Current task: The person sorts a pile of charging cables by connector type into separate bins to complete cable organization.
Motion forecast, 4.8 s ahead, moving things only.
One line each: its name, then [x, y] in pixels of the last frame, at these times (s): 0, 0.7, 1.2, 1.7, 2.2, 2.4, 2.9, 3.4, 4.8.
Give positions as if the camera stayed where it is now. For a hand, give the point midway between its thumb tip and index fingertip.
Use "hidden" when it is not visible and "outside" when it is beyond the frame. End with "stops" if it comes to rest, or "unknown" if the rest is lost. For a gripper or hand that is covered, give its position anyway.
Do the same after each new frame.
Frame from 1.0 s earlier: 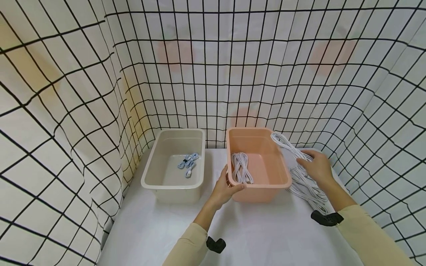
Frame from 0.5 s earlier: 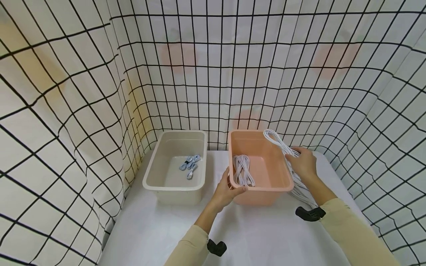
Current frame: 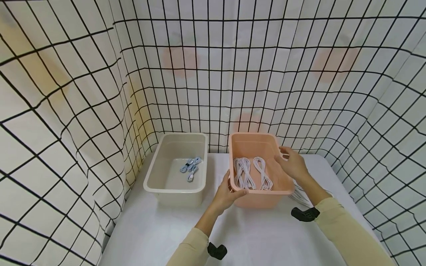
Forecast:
bundled white charging cable: hidden hidden hidden hidden hidden hidden [311, 197] [313, 199] [316, 190]
right hand: [280, 151] [286, 157] [297, 162] [306, 171] [314, 186] [317, 193] [320, 209] [321, 209] [325, 198]

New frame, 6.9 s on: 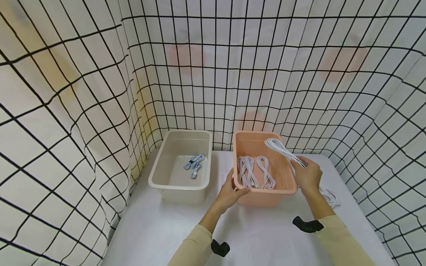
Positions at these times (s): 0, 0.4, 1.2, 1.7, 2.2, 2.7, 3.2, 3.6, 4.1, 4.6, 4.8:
bundled white charging cable: [286, 152] [267, 164] [255, 173] stops
bundled white charging cable: hidden hidden hidden hidden [312, 191] [312, 191] [310, 189] [311, 189] [315, 190] [317, 184] [319, 180]
right hand: [298, 157] [284, 149] [289, 156] [297, 159] [314, 170] [326, 190] [322, 202] [322, 204] [325, 200] [328, 192] [330, 188]

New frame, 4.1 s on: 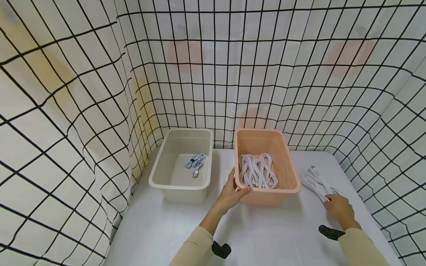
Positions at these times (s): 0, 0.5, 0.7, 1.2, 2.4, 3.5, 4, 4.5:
bundled white charging cable: [319, 189] [321, 182] [323, 178] [325, 165] [291, 149] [268, 147] [253, 167] [253, 167]
right hand: [329, 199] [332, 190] [335, 186] [337, 177] [299, 156] [276, 155] [266, 153] [273, 156]

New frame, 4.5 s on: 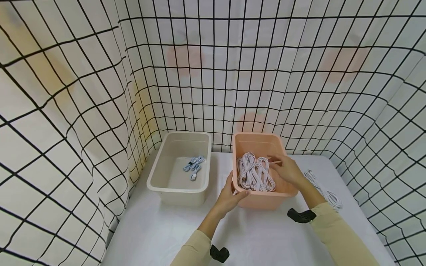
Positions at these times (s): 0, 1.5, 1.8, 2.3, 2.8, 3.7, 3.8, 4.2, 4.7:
bundled white charging cable: [323, 190] [323, 190] [323, 190] [320, 187] [320, 188] [322, 189] [325, 190] [326, 181] [318, 160]
right hand: [271, 159] [324, 175] [328, 179] [332, 191] [330, 203] [331, 203] [334, 201] [334, 190] [327, 170]

